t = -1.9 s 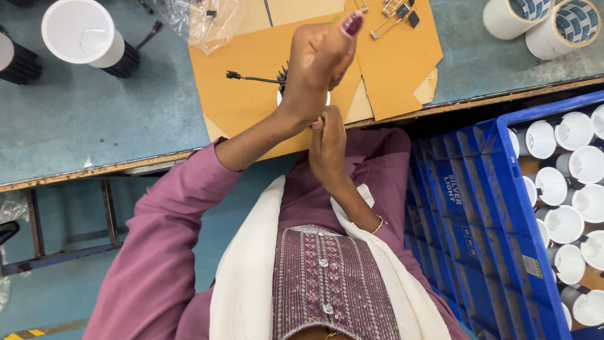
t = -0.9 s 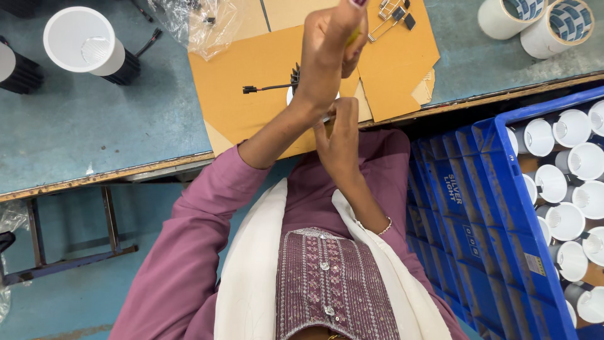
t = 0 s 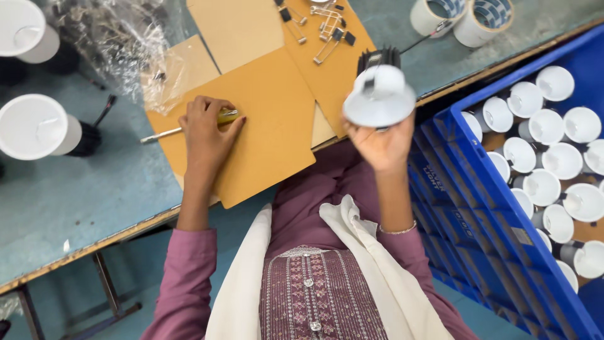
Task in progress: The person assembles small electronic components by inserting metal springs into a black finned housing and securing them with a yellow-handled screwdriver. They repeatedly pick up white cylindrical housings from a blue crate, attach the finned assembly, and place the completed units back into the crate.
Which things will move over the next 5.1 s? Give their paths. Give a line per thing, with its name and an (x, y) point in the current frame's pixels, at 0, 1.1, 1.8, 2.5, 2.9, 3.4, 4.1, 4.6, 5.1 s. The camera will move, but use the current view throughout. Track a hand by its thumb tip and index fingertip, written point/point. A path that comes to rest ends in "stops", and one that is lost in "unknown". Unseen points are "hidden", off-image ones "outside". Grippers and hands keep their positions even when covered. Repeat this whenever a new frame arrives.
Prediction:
yellow-handled screwdriver: (219, 118) (185, 131) stops
white downlight with black finned housing: (379, 90) (355, 41) stops
white downlight with black finned housing: (47, 129) (21, 132) (242, 152) (229, 137) (229, 137) (247, 145) (251, 132) (246, 139) (252, 138)
metal spring clip with black tab: (329, 46) (329, 46) (309, 77) (297, 150) (290, 166) (309, 142) (285, 147) (269, 147) (269, 156)
left hand: (243, 119)/(230, 110) (75, 138)/(18, 132) (263, 153)/(261, 112) (276, 152)/(277, 150) (267, 149)/(270, 149) (253, 160)/(266, 105) (255, 148)/(249, 117) (242, 161)/(242, 125) (247, 142)/(248, 131)
right hand: (410, 100)/(374, 83) (359, 63)/(355, 62) (311, 77)/(308, 75) (293, 147)/(295, 145) (289, 178)/(277, 165) (309, 151)/(298, 152) (288, 156)/(280, 162) (270, 156)/(263, 167) (266, 163)/(260, 173)

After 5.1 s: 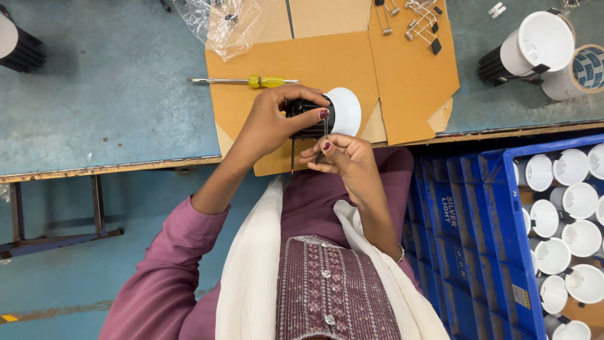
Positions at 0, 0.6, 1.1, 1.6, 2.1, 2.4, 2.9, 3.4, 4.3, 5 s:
yellow-handled screwdriver: (253, 82) (253, 82) (253, 82) (253, 82) (253, 82) (253, 82) (277, 52) (310, 48) (378, 72) (386, 77)
white downlight with black finned housing: (327, 112) (328, 115) (331, 117) (333, 117) (331, 116) (331, 115) (342, 116) (338, 116) (334, 121) (319, 107)
metal spring clip with black tab: (326, 135) (323, 139) (343, 129) (343, 122) (338, 116) (339, 116) (354, 133) (350, 129) (339, 128) hidden
left hand: (321, 114)/(323, 104) (323, 120)/(320, 112) (326, 126)/(328, 113) (330, 121)/(338, 110) (327, 122)/(336, 108) (330, 119)/(339, 105) (288, 58)/(272, 39) (265, 22)/(317, 77) (387, 21)/(352, 89) (412, 83)/(385, 100)
right hand: (326, 141)/(315, 149) (327, 144)/(312, 152) (342, 140)/(348, 112) (345, 128)/(339, 103) (346, 120)/(340, 104) (349, 121)/(354, 108) (347, 139)/(359, 146) (342, 131)/(350, 136) (339, 132)/(347, 136) (346, 128)/(346, 133)

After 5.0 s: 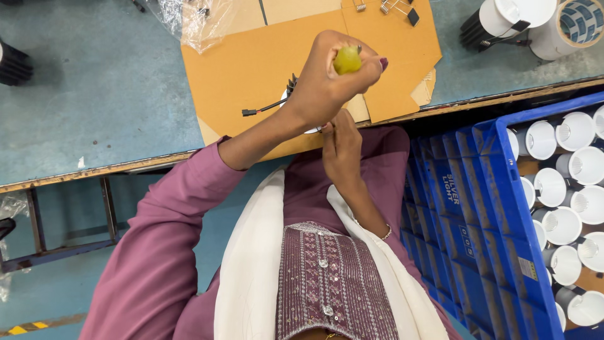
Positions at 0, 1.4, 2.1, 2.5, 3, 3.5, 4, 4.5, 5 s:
yellow-handled screwdriver: (346, 61) (349, 15) (240, 40) (242, 60) (218, 65) stops
white downlight with black finned housing: (294, 99) (319, 110) (315, 74) (315, 74) (315, 74) (315, 74) (315, 74) (338, 67) (335, 69)
metal spring clip with black tab: hidden hidden hidden outside (347, 147) (337, 130) (333, 129) (371, 116) (372, 119)
left hand: (378, 64)/(354, 85) (380, 19)/(358, 51) (252, 41)/(231, 24) (257, 63)/(244, 40) (339, 135)/(345, 125) (325, 127)/(322, 125) (336, 111)/(325, 99) (358, 84)/(355, 3) (328, 85)/(356, 55)
right hand: (325, 118)/(328, 122) (318, 116)/(338, 102) (362, 35)/(352, 9) (392, 3)/outside (345, 137)/(352, 124) (340, 133)/(341, 129) (333, 137)/(329, 133) (380, 124)/(362, 129) (382, 124)/(365, 130)

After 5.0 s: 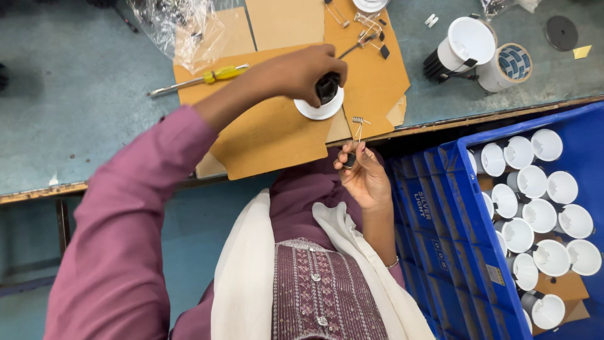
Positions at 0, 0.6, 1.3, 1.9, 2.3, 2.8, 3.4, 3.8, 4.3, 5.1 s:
yellow-handled screwdriver: (208, 78) (208, 78) (208, 78) (208, 78) (208, 78) (208, 78) (208, 78) (208, 78) (208, 78) (221, 72)
white downlight with black finned housing: (321, 93) (305, 110) (310, 117) (312, 119) (314, 123) (318, 126) (320, 126) (321, 128) (324, 125) (302, 116)
metal spring clip with black tab: (355, 140) (314, 131) (310, 138) (312, 141) (324, 136) (326, 131) (329, 131) (329, 131) (332, 124) (312, 130)
left hand: (314, 107)/(340, 82) (299, 126)/(298, 95) (308, 117)/(309, 107) (308, 124)/(310, 113) (310, 131)/(313, 117) (316, 132)/(319, 119) (322, 130)/(324, 117) (321, 131)/(323, 118) (323, 132)/(326, 114) (227, 80)/(213, 60)
right hand: (364, 144)/(348, 150) (320, 135)/(307, 143) (313, 141)/(300, 147) (315, 145)/(304, 151) (325, 148)/(330, 140) (333, 138)/(323, 107) (343, 134)/(327, 118) (336, 130)/(326, 116) (338, 128)/(337, 113) (305, 135)/(314, 144)

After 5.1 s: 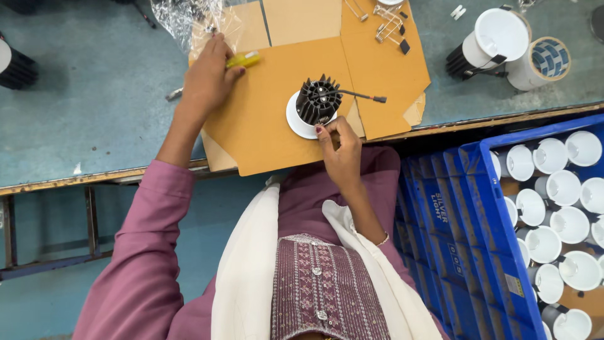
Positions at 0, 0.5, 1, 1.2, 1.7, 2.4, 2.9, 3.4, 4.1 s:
yellow-handled screwdriver: (234, 62) (260, 35) (323, 62) (326, 80) (338, 112) (348, 100) (354, 92) (356, 90) (370, 92)
white downlight with black finned housing: (315, 107) (314, 106) (320, 119) (319, 125) (289, 121) (299, 119) (305, 131) (317, 135) (324, 134)
metal spring clip with black tab: (326, 121) (325, 120) (319, 130) (316, 134) (321, 141) (320, 141) (319, 141) (322, 139) (327, 138)
left hand: (241, 71)/(227, 50) outside/(270, 70) (308, 35)/(321, 88) (320, 42)/(317, 99) (344, 91)/(326, 120) (370, 97)/(339, 124) (352, 59)/(333, 104) (349, 57)/(332, 103) (358, 66)/(338, 110)
right hand: (318, 127)/(328, 136) (320, 124)/(328, 133) (310, 137)/(320, 142) (307, 141)/(317, 146) (313, 150)/(318, 151) (320, 150)/(322, 139) (328, 138)/(322, 148) (329, 136)/(325, 148) (319, 145)/(329, 144)

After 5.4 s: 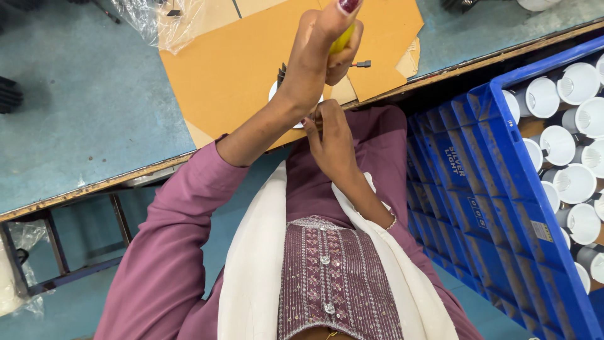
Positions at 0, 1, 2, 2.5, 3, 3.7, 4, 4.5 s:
yellow-handled screwdriver: (342, 40) (269, 63) hidden hidden (306, 63) (306, 63) (306, 63) hidden
white downlight with black finned housing: (459, 4) hidden hidden hidden hidden (552, 11) outside outside
white downlight with black finned housing: (285, 92) (364, 88) outside outside outside stops
left hand: (340, 12)/(326, 64) (291, 64)/(275, 49) (522, 202)/(516, 197) (514, 191)/(505, 189) (419, 119)/(417, 122) (326, 95)/(329, 101) (310, 98)/(312, 105) (293, 86)/(290, 97)
right hand: (305, 117)/(316, 115) (381, 109)/(361, 82) outside outside outside (456, 30)/outside outside outside

